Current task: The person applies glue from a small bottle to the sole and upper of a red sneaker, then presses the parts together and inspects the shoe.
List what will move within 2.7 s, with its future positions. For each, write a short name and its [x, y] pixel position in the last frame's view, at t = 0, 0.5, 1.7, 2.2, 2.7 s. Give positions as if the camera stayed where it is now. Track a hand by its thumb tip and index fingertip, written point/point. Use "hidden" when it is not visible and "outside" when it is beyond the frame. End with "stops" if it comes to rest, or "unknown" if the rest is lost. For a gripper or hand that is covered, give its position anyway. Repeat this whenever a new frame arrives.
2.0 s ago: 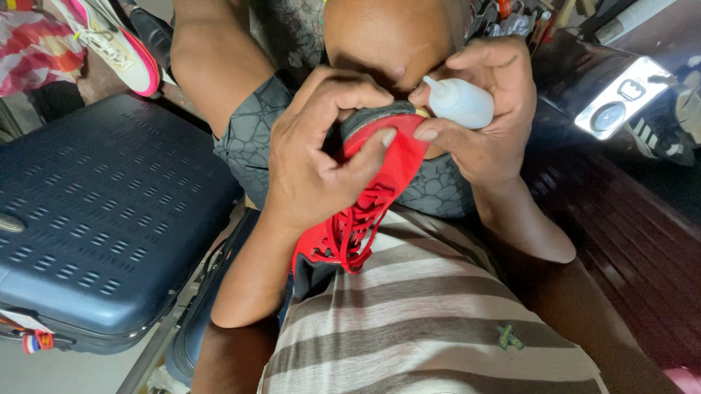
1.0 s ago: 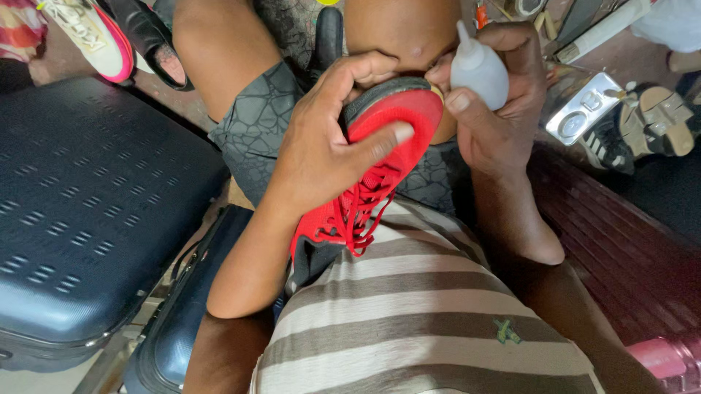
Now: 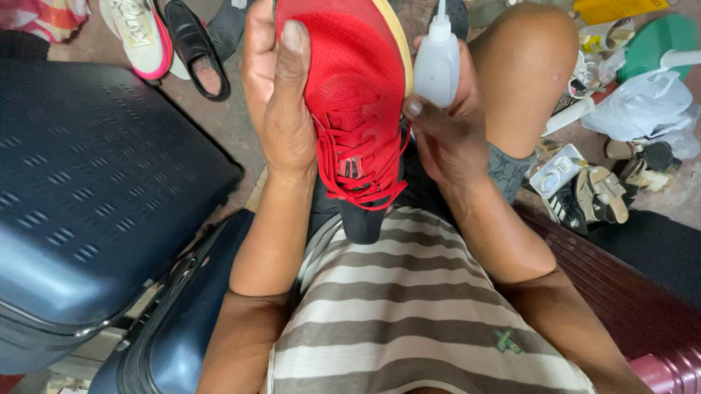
small white glue bottle: [437, 63] [428, 44] [478, 139] [437, 149] [420, 155]
red sneaker with cream sole: [350, 109] [333, 107] [340, 100] [385, 59] [404, 57]
left hand: [289, 36]/outside [243, 25]/outside [275, 0]/outside outside outside
right hand: [409, 101]/[425, 45] [404, 83]/[413, 22] [443, 148]/[448, 124] [418, 169]/[426, 139] [412, 171]/[413, 134]

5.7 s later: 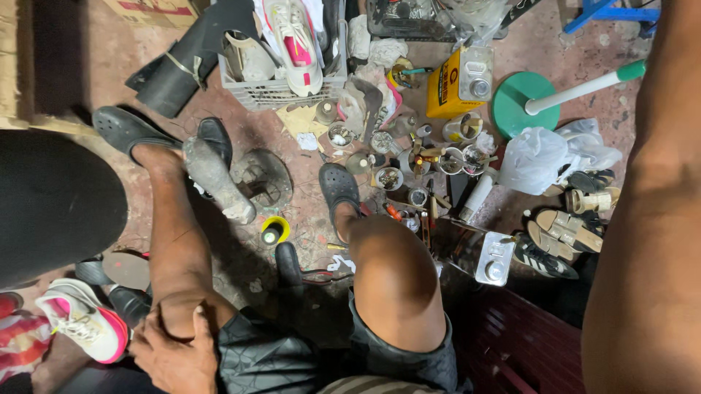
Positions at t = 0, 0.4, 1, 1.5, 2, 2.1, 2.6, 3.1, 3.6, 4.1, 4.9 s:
small white glue bottle: hidden [648, 2] outside outside outside [208, 390] outside [278, 342] [270, 333] [240, 347] [225, 332]
red sneaker with cream sole: hidden outside [189, 334] outside outside outside outside [238, 381] outside outside outside
left hand: [202, 310]/[158, 314] [218, 315]/[175, 310] [211, 375]/[183, 309] outside outside outside outside outside/[178, 388] outside outside outside

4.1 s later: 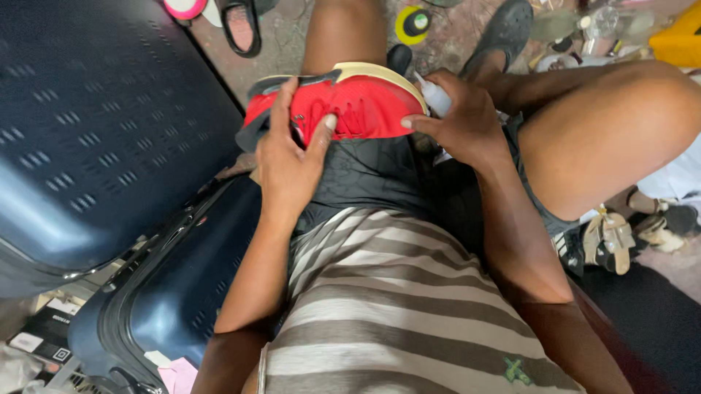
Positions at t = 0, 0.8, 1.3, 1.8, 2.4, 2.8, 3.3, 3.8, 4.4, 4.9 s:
small white glue bottle: [436, 97] [460, 60] [479, 91] [478, 81] [513, 114] [493, 151] [502, 148] [529, 157] [505, 133] [504, 130]
red sneaker with cream sole: [337, 107] [345, 69] [380, 42] [375, 43] [346, 55] [368, 54] [358, 60] [345, 62] [347, 57] [359, 57]
left hand: [330, 120]/[290, 78] [356, 78]/[305, 4] [383, 86]/outside [397, 85]/[370, 16] [373, 99]/[356, 33] [388, 106]/[380, 42] [416, 106]/[358, 27] [399, 102]/[343, 20] [404, 94]/[327, 13] [414, 98]/[338, 17]
right hand: [395, 115]/[415, 74] [464, 66]/[409, 67] [463, 120]/[420, 54] [464, 104]/[426, 40] [491, 115]/[504, 98] [444, 162]/[470, 101] [499, 145]/[503, 112] [521, 157]/[541, 127] [479, 134]/[527, 121] [472, 128]/[536, 113]

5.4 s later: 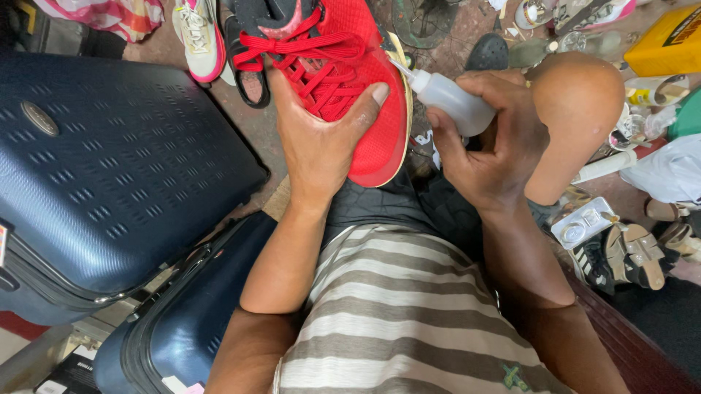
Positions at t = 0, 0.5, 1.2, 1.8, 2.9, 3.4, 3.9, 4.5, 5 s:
small white glue bottle: [452, 103] [457, 109] [455, 107] [456, 119] [458, 119] [458, 126] [464, 135] [458, 133] [470, 136]
left hand: [381, 89]/[302, 39] [383, 90]/[310, 41] [388, 90]/[312, 40] [383, 90]/[324, 42] [377, 96]/[328, 48] [378, 94]/[330, 49] [371, 96]/[336, 50] [375, 97]/[340, 55] [372, 97]/[344, 54]
right hand: [425, 104]/[470, 82] [431, 109]/[474, 90] [431, 108]/[469, 93] [437, 120]/[471, 100] [437, 123]/[472, 102] [437, 129]/[473, 106] [442, 132]/[481, 112] [440, 133]/[475, 115] [448, 136]/[484, 115]

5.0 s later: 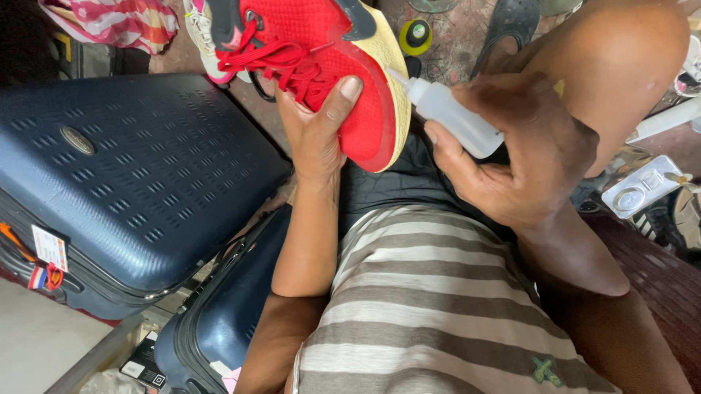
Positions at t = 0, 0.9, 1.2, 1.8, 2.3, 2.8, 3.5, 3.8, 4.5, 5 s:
small white glue bottle: [455, 117] [440, 115] [478, 68] [442, 48] [445, 59] [449, 50] [450, 59] [447, 60] [451, 54] [454, 59]
red sneaker with cream sole: [320, 57] [328, 60] [335, 64] [355, 69] [357, 74] [362, 71] [363, 70] [362, 73] [365, 77] [369, 80]
left hand: [354, 85]/[320, 44] [362, 90]/[327, 45] [355, 95]/[338, 54] [390, 93]/[362, 49] [398, 102]/[373, 54] [392, 87]/[367, 43] [406, 104]/[386, 58] [405, 104]/[382, 61] [389, 101]/[383, 65] [394, 101]/[368, 57]
right hand: [434, 120]/[465, 93] [429, 118]/[458, 94] [467, 86]/[500, 37] [423, 68]/[418, 36] [405, 90]/[412, 26] [415, 77]/[420, 31] [413, 94]/[425, 25] [409, 92]/[421, 26] [416, 77]/[421, 49] [423, 92]/[434, 54]

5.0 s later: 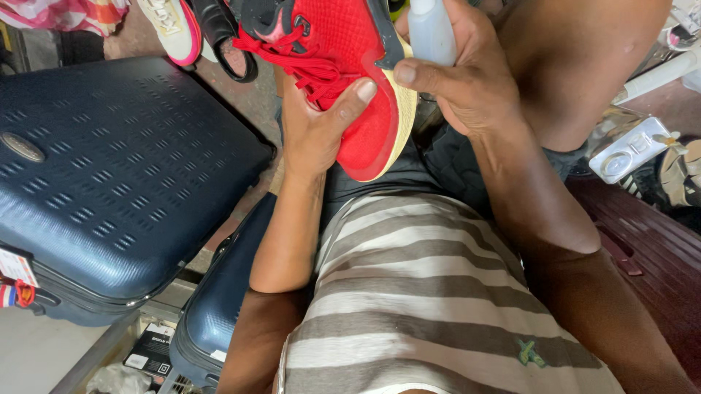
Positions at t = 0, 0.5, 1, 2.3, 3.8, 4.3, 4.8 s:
small white glue bottle: [432, 33] [433, 45] [431, 51] [439, 29] [446, 48] [462, 23] [495, 30]
red sneaker with cream sole: [340, 61] [343, 67] [346, 69] [348, 64] [349, 61] [335, 48] [297, 39]
left hand: [369, 84]/[337, 35] [379, 89]/[352, 40] [380, 89]/[355, 45] [388, 78]/[350, 37] [399, 89]/[376, 40] [378, 87]/[340, 36] [387, 104]/[340, 58]
right hand: [399, 72]/[409, 28] [390, 86]/[406, 36] [394, 89]/[400, 18] [409, 58]/[406, 42] [413, 79]/[409, 30] [422, 52]/[418, 17] [430, 79]/[448, 30]

